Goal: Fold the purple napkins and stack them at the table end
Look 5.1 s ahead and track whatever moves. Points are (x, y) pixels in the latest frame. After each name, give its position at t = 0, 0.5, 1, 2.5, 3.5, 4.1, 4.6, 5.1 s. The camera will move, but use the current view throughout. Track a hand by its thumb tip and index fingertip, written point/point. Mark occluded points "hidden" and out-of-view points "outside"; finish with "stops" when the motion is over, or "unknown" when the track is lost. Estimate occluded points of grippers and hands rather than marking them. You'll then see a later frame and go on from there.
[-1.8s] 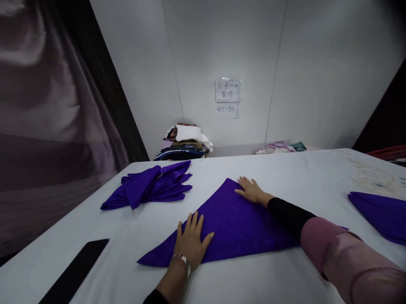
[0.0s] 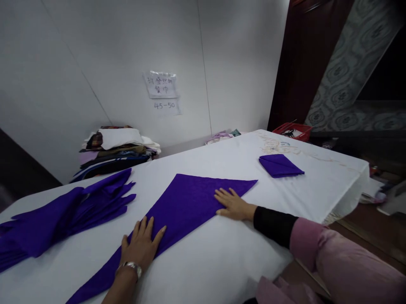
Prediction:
left hand: (160, 236)/(162, 227) (162, 230)/(161, 223) (165, 230)/(154, 220) (93, 270)/(81, 263) (87, 271)/(70, 268) (160, 245)/(152, 229) (159, 245)/(152, 229) (160, 246)/(151, 224)
right hand: (217, 212)/(214, 195) (229, 199)/(228, 183) (227, 207)/(222, 192) unknown

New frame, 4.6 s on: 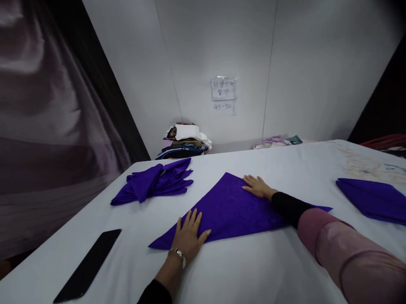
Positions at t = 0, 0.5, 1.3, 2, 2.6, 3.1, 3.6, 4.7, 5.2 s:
left hand: (208, 230)/(203, 213) (208, 230)/(203, 208) (210, 229)/(202, 211) (233, 227)/(222, 209) (229, 224)/(217, 209) (169, 226)/(159, 221) (207, 222)/(199, 209) stops
right hand: (243, 187)/(242, 179) (245, 222)/(240, 206) (248, 234)/(238, 212) (301, 212)/(294, 205) (306, 220)/(294, 205) (305, 218)/(291, 204) (293, 208)/(287, 198) (215, 209)/(210, 195) (232, 194)/(231, 182)

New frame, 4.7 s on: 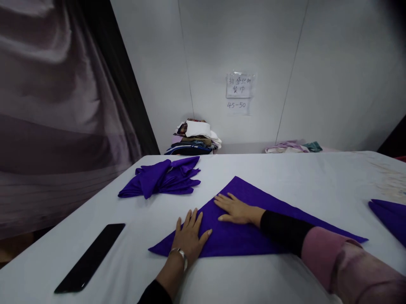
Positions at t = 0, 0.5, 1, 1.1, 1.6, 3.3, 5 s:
purple triangular napkin: (244, 224) (244, 224) (244, 224) (244, 224) (244, 224) (244, 224) (256, 224)
left hand: (210, 229)/(202, 212) (209, 229)/(202, 212) (205, 228)/(204, 212) (203, 228)/(204, 213) (198, 229)/(203, 215) (212, 223)/(213, 211) (163, 254)/(161, 243)
right hand: (222, 216)/(216, 199) (241, 201)/(240, 187) (318, 218)/(313, 204) (329, 221)/(323, 207) (241, 260)/(234, 222) (358, 254)/(350, 230) unknown

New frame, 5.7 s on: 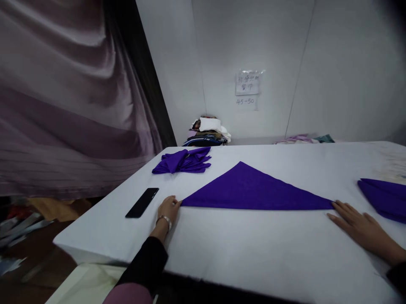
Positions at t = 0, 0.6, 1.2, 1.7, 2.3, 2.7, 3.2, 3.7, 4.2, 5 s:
left hand: (179, 201)/(178, 204) (246, 206)/(243, 192) (245, 204)/(241, 191) (245, 203)/(241, 192) (247, 207)/(243, 194) (225, 201)/(221, 190) (186, 195)/(181, 190) (222, 199)/(216, 188) (227, 201)/(221, 190) (227, 197)/(222, 188)
right hand: (334, 222)/(328, 199) (241, 217)/(237, 194) (305, 211)/(301, 195) (332, 209)/(330, 197) (247, 221)/(243, 201) (249, 222)/(244, 202) (249, 222)/(243, 202) (247, 222)/(242, 202) (304, 211)/(302, 195) (228, 212)/(226, 196)

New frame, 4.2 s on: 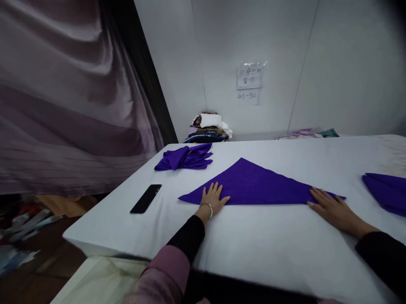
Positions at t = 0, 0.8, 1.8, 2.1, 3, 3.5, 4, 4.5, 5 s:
left hand: (229, 196)/(223, 186) (229, 192)/(224, 183) (208, 191)/(205, 183) (198, 193)/(193, 185) (198, 190)/(193, 183) (251, 192)/(242, 182) (185, 195)/(178, 189) (223, 187)/(217, 179) (222, 187)/(216, 180)
right hand: (306, 205)/(304, 190) (230, 207)/(227, 192) (324, 195)/(325, 187) (280, 189)/(280, 176) (343, 200)/(339, 193) (346, 209)/(329, 190) (344, 204)/(328, 183) (230, 194)/(229, 182) (308, 181)/(307, 178)

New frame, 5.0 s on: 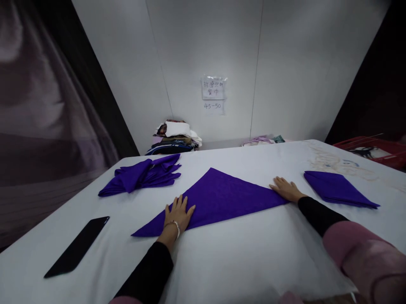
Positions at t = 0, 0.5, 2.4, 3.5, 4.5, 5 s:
left hand: (193, 206)/(186, 197) (200, 201)/(193, 193) unknown
right hand: (270, 185)/(269, 181) (214, 199)/(214, 187) (255, 214)/(252, 195) (240, 200)/(239, 187) unknown

